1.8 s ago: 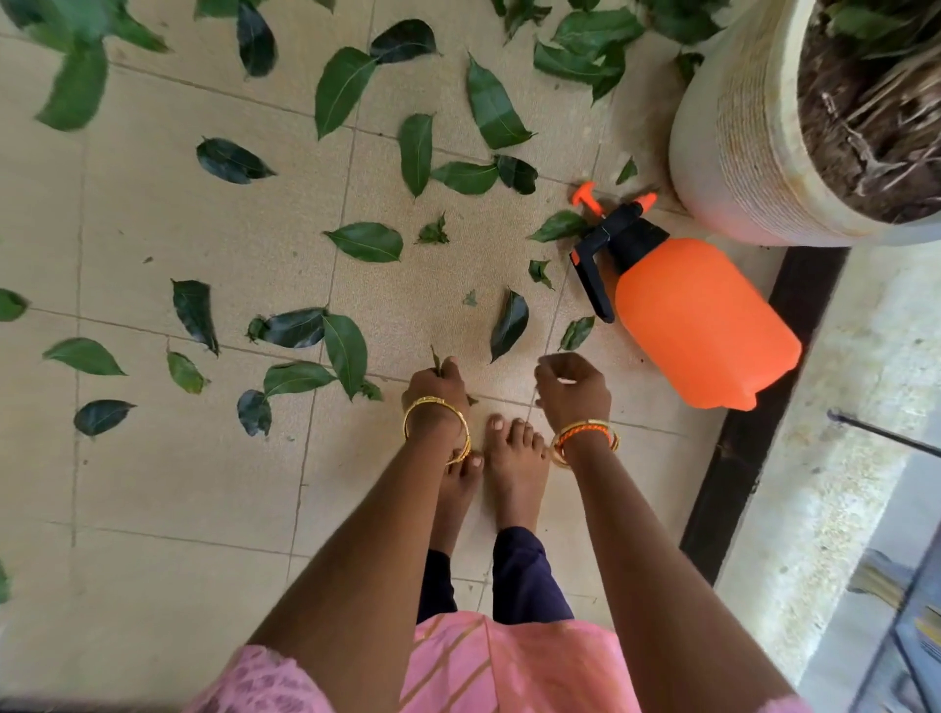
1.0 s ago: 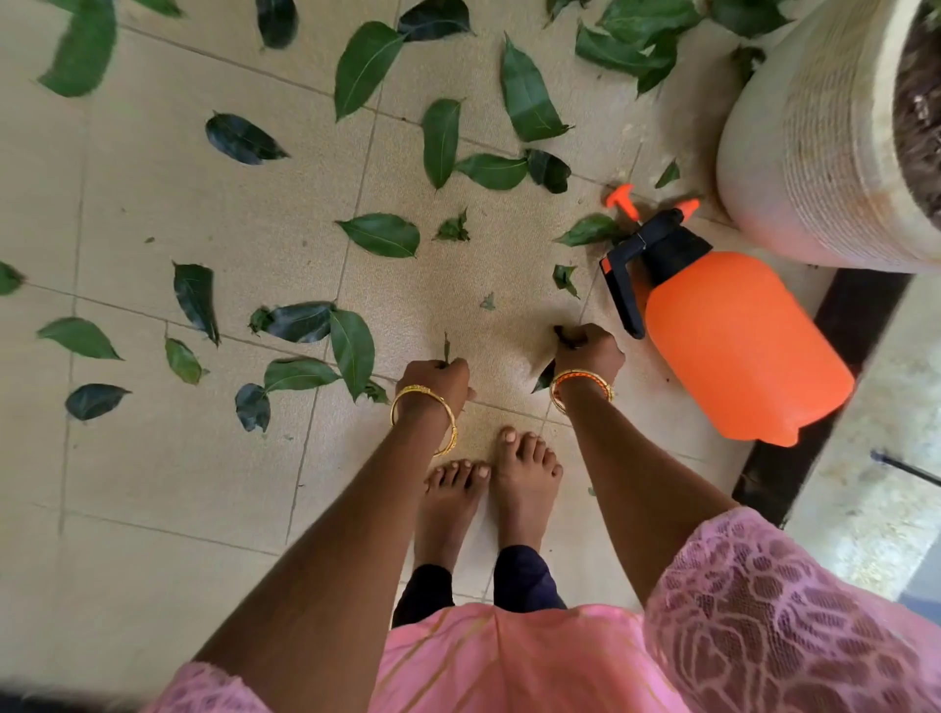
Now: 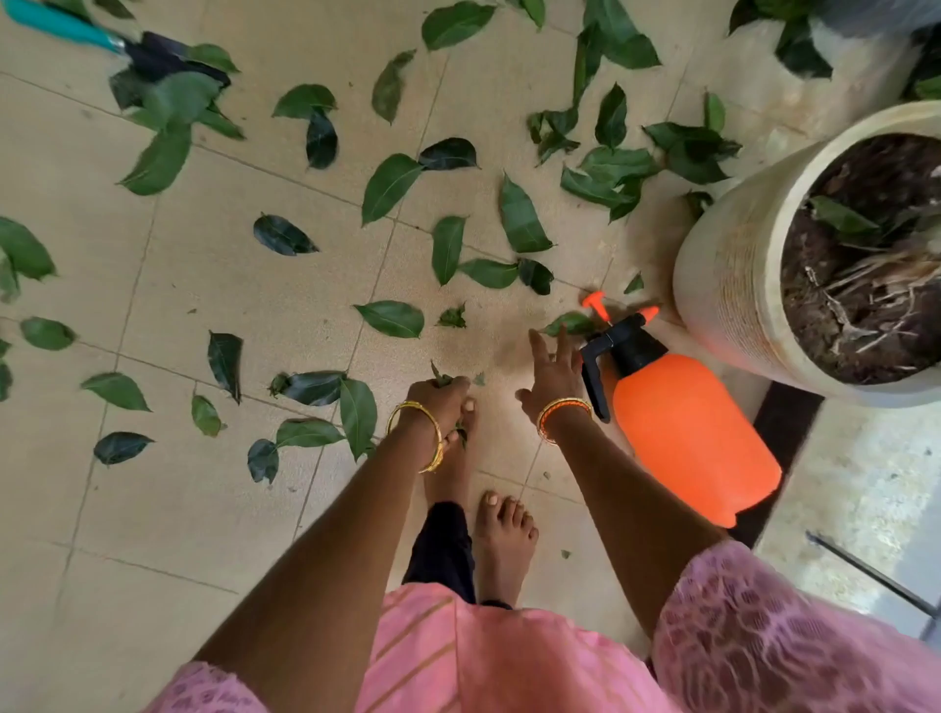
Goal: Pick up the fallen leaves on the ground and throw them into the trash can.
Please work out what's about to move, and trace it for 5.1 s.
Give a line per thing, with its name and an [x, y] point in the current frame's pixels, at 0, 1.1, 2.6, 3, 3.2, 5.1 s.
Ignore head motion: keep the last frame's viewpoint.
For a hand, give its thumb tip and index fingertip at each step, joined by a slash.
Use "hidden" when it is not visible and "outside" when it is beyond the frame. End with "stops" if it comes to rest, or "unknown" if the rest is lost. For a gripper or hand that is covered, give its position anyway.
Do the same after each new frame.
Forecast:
bunch of green leaves: [441, 379] [473, 349] [440, 339] [408, 381] [375, 351] [426, 334]
pointed green leaf: [570, 323] [524, 343] hidden hidden hidden hidden
left hand: [464, 378]/[464, 403] [509, 330]/[489, 358] [473, 307]/[452, 342] [421, 343]/[411, 377] [393, 343]/[400, 365] [427, 326]/[422, 338]
right hand: [528, 391]/[535, 332] [491, 357]/[499, 345] [566, 297]/[558, 289] [430, 375]/[422, 367] [437, 346]/[427, 342] [458, 313]/[455, 316]

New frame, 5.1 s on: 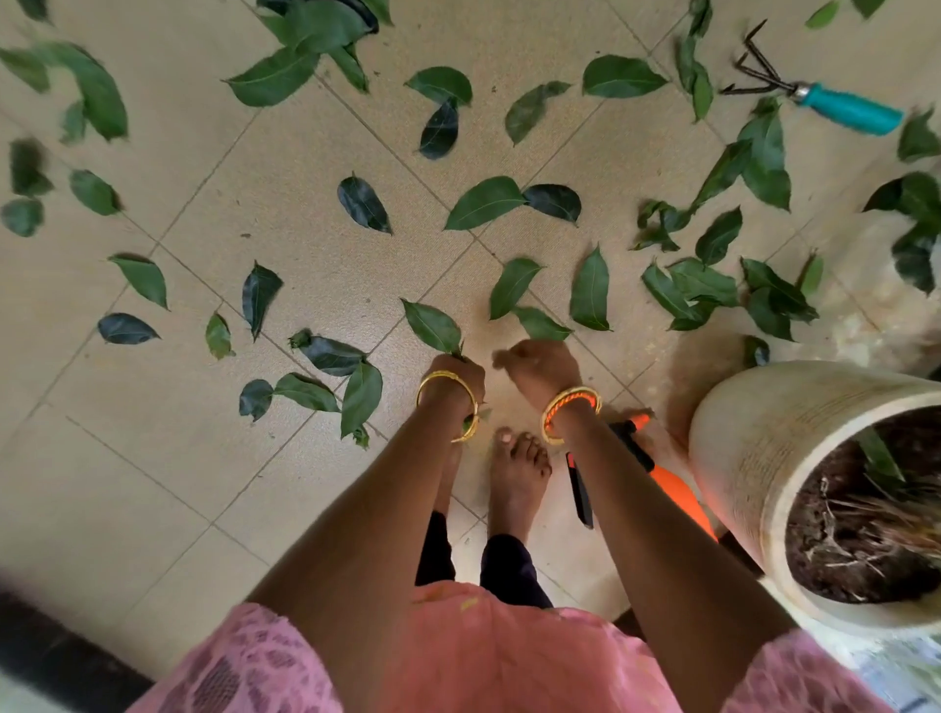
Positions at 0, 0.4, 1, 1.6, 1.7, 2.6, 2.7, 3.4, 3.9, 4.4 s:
bunch of green leaves: [462, 368] [446, 353] [450, 348] [476, 326] [483, 321] [440, 381] [410, 382] [366, 398] [333, 459] [342, 491]
green leaf: [541, 323] [532, 331] [516, 344] hidden hidden hidden hidden hidden hidden hidden
narrow green leaf: [513, 285] [508, 298] [502, 316] hidden hidden hidden hidden hidden hidden hidden
oval green leaf: [432, 325] [432, 325] [432, 325] [432, 325] [432, 325] [432, 325] [432, 325] [430, 337] [346, 459] hidden
left hand: [467, 363]/[455, 366] [449, 349]/[444, 358] [487, 324]/[476, 356] [490, 336]/[505, 339] [499, 330]/[512, 339] [443, 348]/[452, 361] [412, 368]/[422, 376] [376, 387]/[382, 396] [332, 449]/[359, 457] [294, 466]/[306, 481]

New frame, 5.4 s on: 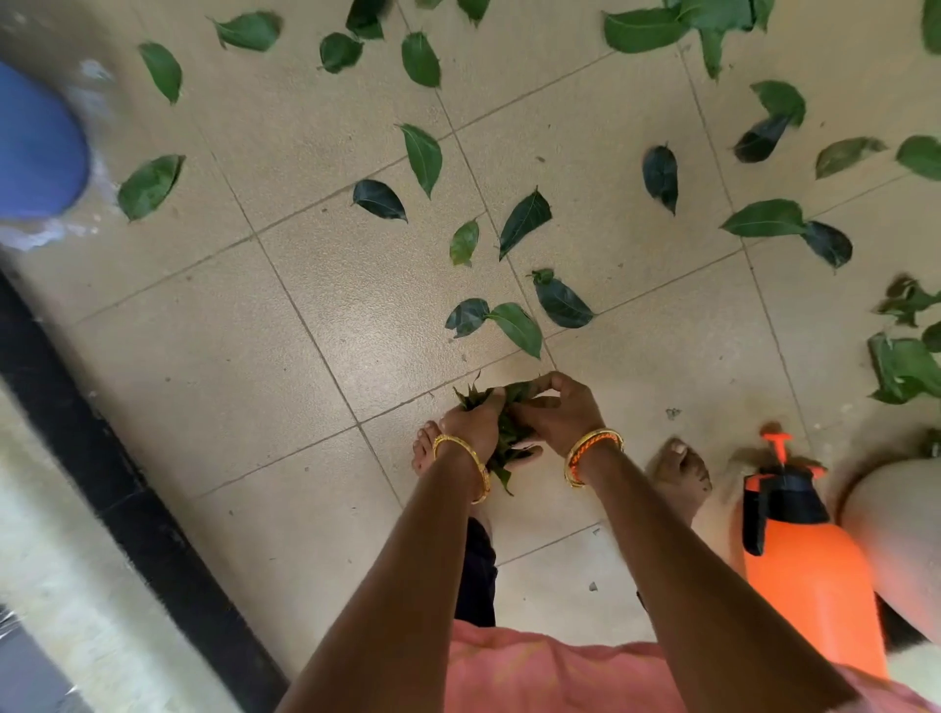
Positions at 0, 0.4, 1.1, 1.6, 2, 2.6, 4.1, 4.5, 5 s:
bunch of green leaves: [497, 423] [439, 418] [409, 383] [404, 390] [413, 392] [425, 373] [463, 287] [452, 260] [408, 264]
green leaf: [518, 328] [513, 324] [480, 321] [470, 347] [459, 372] hidden hidden hidden hidden
small dark leaf: [468, 316] [468, 316] [462, 320] [456, 315] [440, 340] [453, 346] hidden hidden hidden
dark glossy leaf: [562, 301] [562, 301] [562, 301] [562, 301] [562, 301] [562, 301] [502, 247] hidden hidden
left hand: [504, 382]/[494, 407] [433, 395]/[437, 405] [407, 358]/[407, 372] [403, 369]/[404, 383] [412, 364]/[413, 376] [442, 342]/[444, 342] [505, 236]/[484, 276] [473, 222]/[464, 249] [404, 242]/[409, 251]
right hand: [504, 410]/[514, 399] [491, 342]/[513, 320] [484, 322]/[480, 309] [466, 328]/[474, 308] [450, 352]/[451, 342] [449, 353]/[438, 341] [506, 256]/[518, 241] [469, 252]/[464, 239] [452, 235]/[523, 200]

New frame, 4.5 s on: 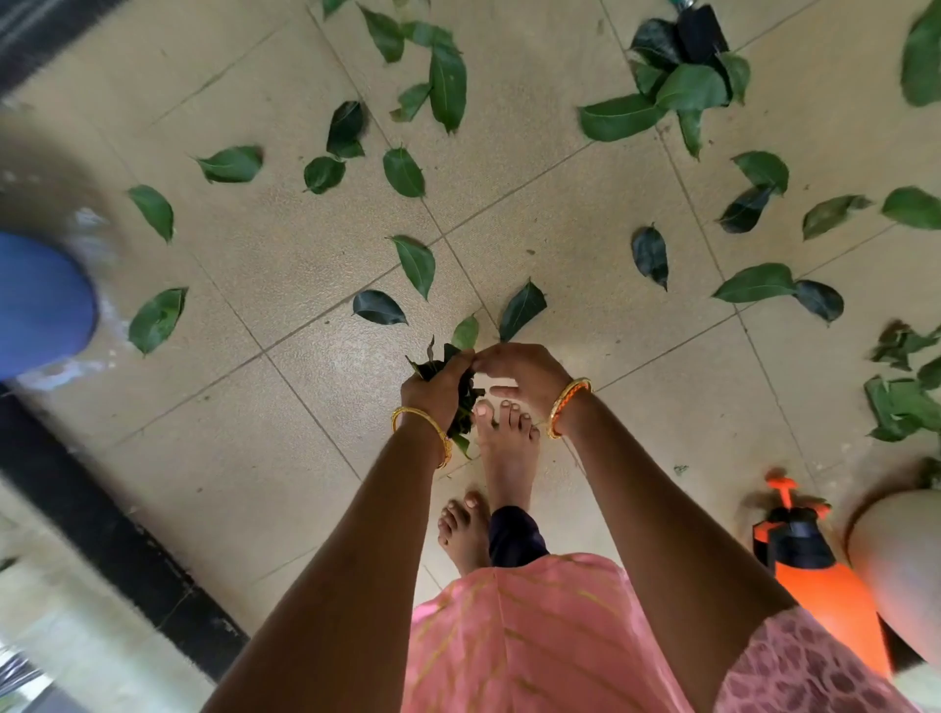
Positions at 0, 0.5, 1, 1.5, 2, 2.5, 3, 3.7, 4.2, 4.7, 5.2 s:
bunch of green leaves: [457, 390] [419, 385] [413, 393] [423, 407] [347, 372] [320, 379] [322, 342] [210, 359] [182, 393] [196, 371] outside
dark pointed leaf: [522, 309] [523, 304] [510, 331] hidden hidden hidden hidden hidden hidden hidden hidden
dark oval leaf: [378, 307] [378, 307] [378, 307] [378, 307] [378, 307] [377, 312] [408, 276] hidden hidden hidden hidden
broad green leaf: [156, 319] [156, 319] [156, 319] [156, 319] [156, 319] [156, 319] [156, 319] [156, 319] [155, 337] [139, 306] outside
left hand: [473, 351]/[468, 377] [408, 361]/[414, 368] [399, 371]/[407, 373] [402, 381]/[418, 379] [307, 332]/[312, 349] [284, 342]/[286, 353] [285, 304]/[281, 312] [118, 322]/[121, 336] [100, 361]/[85, 372] [75, 357]/[96, 354] outside
right hand: [473, 380]/[466, 367] [452, 334]/[517, 291] [507, 330]/[498, 314] [405, 394]/[406, 375] [370, 309]/[369, 304] [384, 313]/[387, 291] [408, 267]/[416, 258] [154, 292]/[147, 295] [161, 322]/[125, 312] [121, 303]/[117, 308] outside

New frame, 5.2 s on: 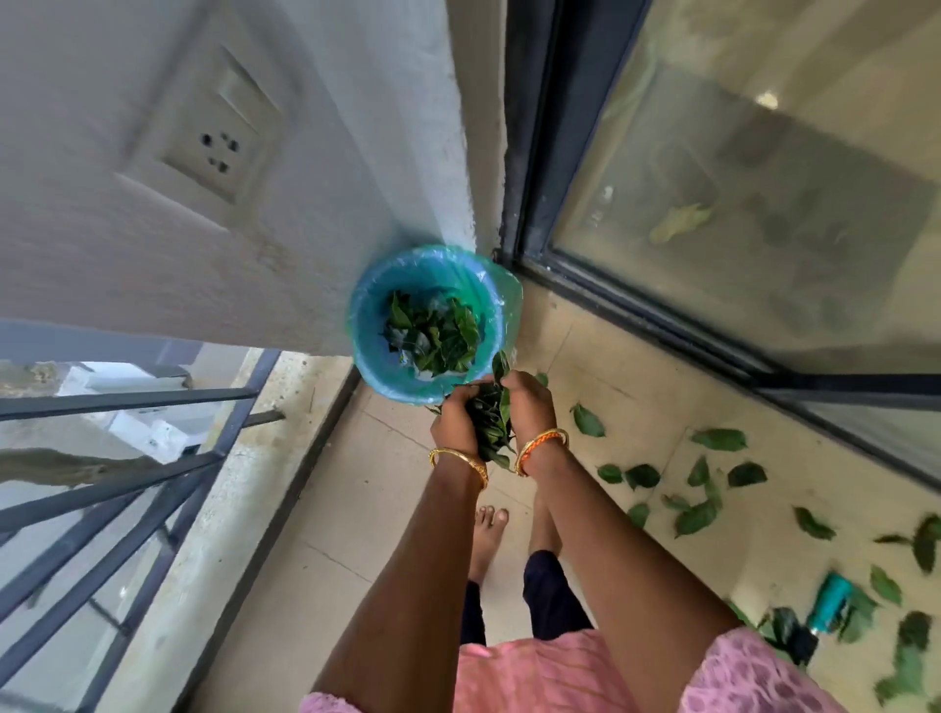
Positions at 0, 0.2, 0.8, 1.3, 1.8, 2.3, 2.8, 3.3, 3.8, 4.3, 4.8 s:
bunch of green leaves: [490, 415] [474, 381] [432, 320] [422, 332] [435, 325] stops
slim green leaf: [541, 379] [541, 379] [541, 379] [541, 379] [541, 379] [541, 379] [537, 384] [555, 419] hidden hidden hidden
small bunch of green leaves: hidden hidden hidden hidden hidden hidden hidden hidden hidden [578, 424] [588, 451]
left hand: [480, 391]/[489, 387] [462, 353]/[463, 349] [382, 272]/[432, 287] [382, 288]/[406, 323] [441, 344]/[449, 349] [552, 418]/[553, 428] [509, 382]/[514, 389] [552, 410]/[558, 414] [552, 413]/[546, 418] [584, 436]/[575, 440] [604, 444]/[581, 454]
right hand: [503, 383]/[493, 388] [473, 360]/[480, 346] [399, 302]/[409, 292] [433, 287]/[435, 302] [502, 321]/[503, 337] [575, 436]/[578, 442] [534, 404]/[545, 378] [549, 423]/[546, 414] [585, 439]/[580, 417] [593, 470]/[614, 461] [601, 483]/[611, 470]

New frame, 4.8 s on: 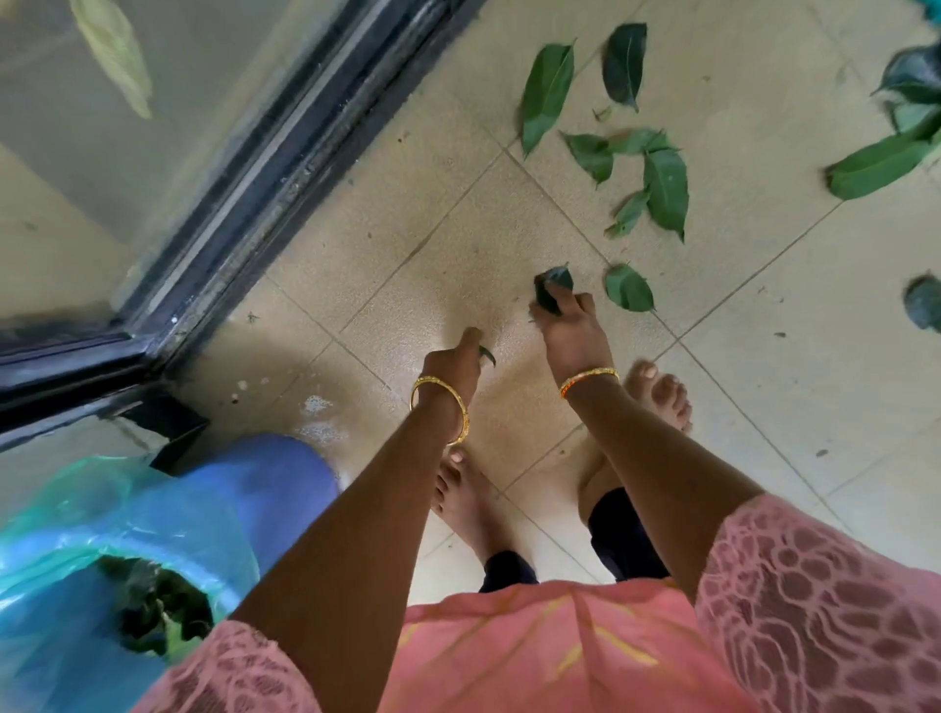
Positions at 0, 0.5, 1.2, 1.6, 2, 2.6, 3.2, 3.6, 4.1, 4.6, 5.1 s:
dark folded leaf: [553, 287] [545, 370] hidden hidden hidden hidden hidden hidden hidden hidden hidden
oval green leaf: [628, 287] [628, 287] [619, 292] [603, 294] [610, 299] hidden hidden hidden hidden hidden hidden
small narrow green leaf: [628, 213] [628, 213] [628, 213] [617, 242] hidden hidden hidden hidden hidden hidden hidden
large green leaf: [666, 190] [666, 190] [666, 190] [666, 190] [666, 190] [666, 190] [650, 210] [614, 194] [599, 186] hidden hidden
curled green leaf: [590, 154] [590, 154] [590, 154] [590, 154] [590, 154] [590, 154] [590, 154] [590, 154] [590, 154] [578, 158] [572, 167]
small bunch of green leaves: [484, 356] [523, 365] [580, 338] [554, 326] [562, 327] [620, 247] [608, 225] [600, 210] [592, 194] hidden hidden
left hand: [479, 327]/[489, 364] [525, 342]/[537, 354] [566, 318]/[588, 318] [559, 281]/[567, 306] [570, 281]/[561, 306] [623, 195]/[632, 236] [608, 130]/[584, 169] [617, 117]/[590, 200] [600, 114]/[610, 162] [543, 135]/[565, 164] [550, 139]/[556, 153]
right hand: [553, 331]/[541, 304] [534, 373]/[540, 355] [624, 305]/[622, 274] [637, 282]/[600, 223] [630, 286]/[615, 278] [628, 237]/[632, 213] [662, 230]/[678, 194] [641, 201]/[628, 198] [609, 144]/[611, 115] [586, 170]/[623, 133] [584, 171]/[592, 157]

